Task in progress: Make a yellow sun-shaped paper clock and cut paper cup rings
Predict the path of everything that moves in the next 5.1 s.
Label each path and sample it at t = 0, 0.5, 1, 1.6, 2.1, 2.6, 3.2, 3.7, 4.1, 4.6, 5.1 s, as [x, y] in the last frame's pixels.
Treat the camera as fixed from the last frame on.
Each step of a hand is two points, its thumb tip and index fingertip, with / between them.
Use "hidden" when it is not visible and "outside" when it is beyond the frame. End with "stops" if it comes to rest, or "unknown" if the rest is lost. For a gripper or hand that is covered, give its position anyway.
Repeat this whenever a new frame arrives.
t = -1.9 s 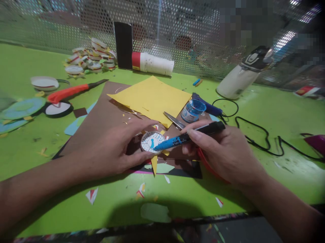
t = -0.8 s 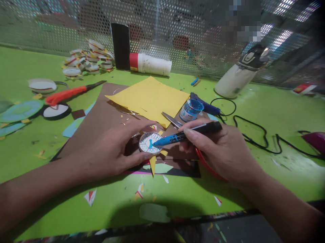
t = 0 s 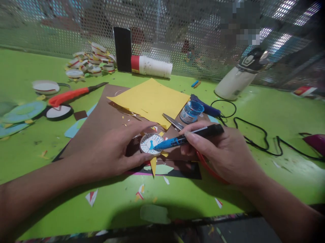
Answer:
black marker with blue tip: [188, 138] [188, 135] [189, 138] [190, 139] [190, 139] [189, 138] [189, 141] [189, 139] [191, 136] [190, 138] [193, 134]
right hand: [184, 135]/[182, 138] [185, 135]/[182, 133] [184, 140]/[179, 137] [186, 139]/[180, 138] [187, 139]/[180, 139] [185, 138]/[180, 137] [185, 140]/[179, 140] [186, 139]/[180, 138] [188, 137]/[183, 136] [186, 139]/[181, 138] [189, 135]/[181, 131]

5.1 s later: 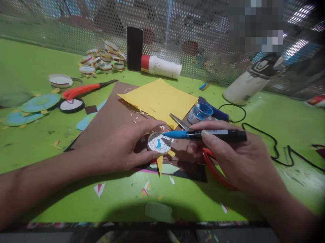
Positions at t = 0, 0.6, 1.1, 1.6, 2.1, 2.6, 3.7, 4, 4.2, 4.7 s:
black marker with blue tip: [204, 135] [210, 140] [203, 143] [199, 143] [198, 143] [198, 144] [204, 138] stops
right hand: [200, 136]/[191, 132] [196, 137]/[193, 136] [192, 144]/[188, 140] [188, 145]/[184, 139] [188, 145]/[184, 139] [187, 146]/[183, 140] [195, 134]/[191, 135] stops

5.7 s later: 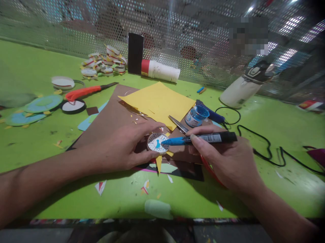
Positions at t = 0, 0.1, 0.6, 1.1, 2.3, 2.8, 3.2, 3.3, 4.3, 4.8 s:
black marker with blue tip: [199, 140] [199, 140] [198, 140] [198, 142] [197, 143] [195, 143] [198, 139] [197, 140] [199, 141] [212, 124]
right hand: [191, 139]/[189, 138] [191, 140]/[188, 137] [190, 141]/[187, 139] [190, 142]/[186, 139] [189, 141]/[187, 141] [187, 141]/[185, 140] [191, 137]/[187, 137] [189, 139]/[186, 139] [192, 138]/[189, 139] [207, 122]/[201, 117]

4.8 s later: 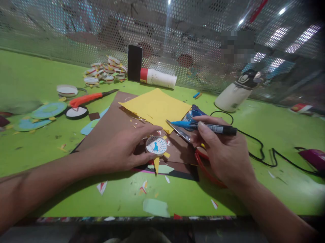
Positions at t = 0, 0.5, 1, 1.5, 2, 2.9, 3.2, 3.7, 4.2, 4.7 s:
sun-shaped paper clock: [156, 146] [156, 146] [156, 145] [156, 138] [135, 110] [136, 113] [137, 113] [139, 113] [135, 117] [129, 98]
black marker with blue tip: [203, 127] [199, 129] [202, 128] [201, 130] [198, 130] [193, 129] [196, 129] [200, 128] [206, 121] [203, 124]
left hand: [157, 154]/[162, 132] [157, 155]/[164, 133] [158, 155]/[162, 130] [155, 147]/[161, 111] [136, 117]/[129, 72] [134, 119]/[131, 81] [135, 119]/[133, 83] [139, 119]/[139, 95] [140, 122]/[144, 98] [128, 104]/[126, 78]
right hand: [199, 125]/[194, 121] [192, 128]/[188, 125] [194, 128]/[190, 123] [194, 130]/[189, 125] [190, 133]/[186, 126] [185, 134]/[180, 125] [187, 133]/[181, 123] [189, 132]/[183, 123] [196, 126]/[193, 112] [195, 129]/[189, 116]

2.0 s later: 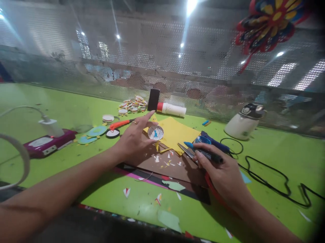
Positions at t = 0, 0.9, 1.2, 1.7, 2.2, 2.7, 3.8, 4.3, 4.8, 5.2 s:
sun-shaped paper clock: [156, 134] [155, 136] [156, 136] [158, 136] [155, 139] [151, 125] [126, 97] [128, 99] hidden hidden
black marker with blue tip: [203, 151] [200, 151] [203, 151] [206, 151] [210, 145] [207, 147] hidden hidden hidden [225, 140]
left hand: [155, 139]/[155, 111] [153, 140]/[155, 115] [154, 141]/[156, 116] [157, 140]/[159, 124] [158, 143]/[162, 126] [150, 129]/[151, 113] [127, 97]/[125, 94] [129, 98]/[127, 96] [129, 88]/[126, 85] [149, 102]/[147, 98]
right hand: [196, 153]/[193, 148] [193, 154]/[189, 148] [195, 153]/[190, 146] [196, 152]/[192, 146] [201, 148]/[199, 137] [200, 151]/[196, 141] unknown

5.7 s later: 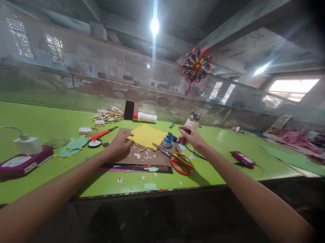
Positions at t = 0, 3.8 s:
black marker with blue tip: [185, 130] [164, 118]
right hand: [179, 131]/[177, 129] [157, 159]/[147, 141]

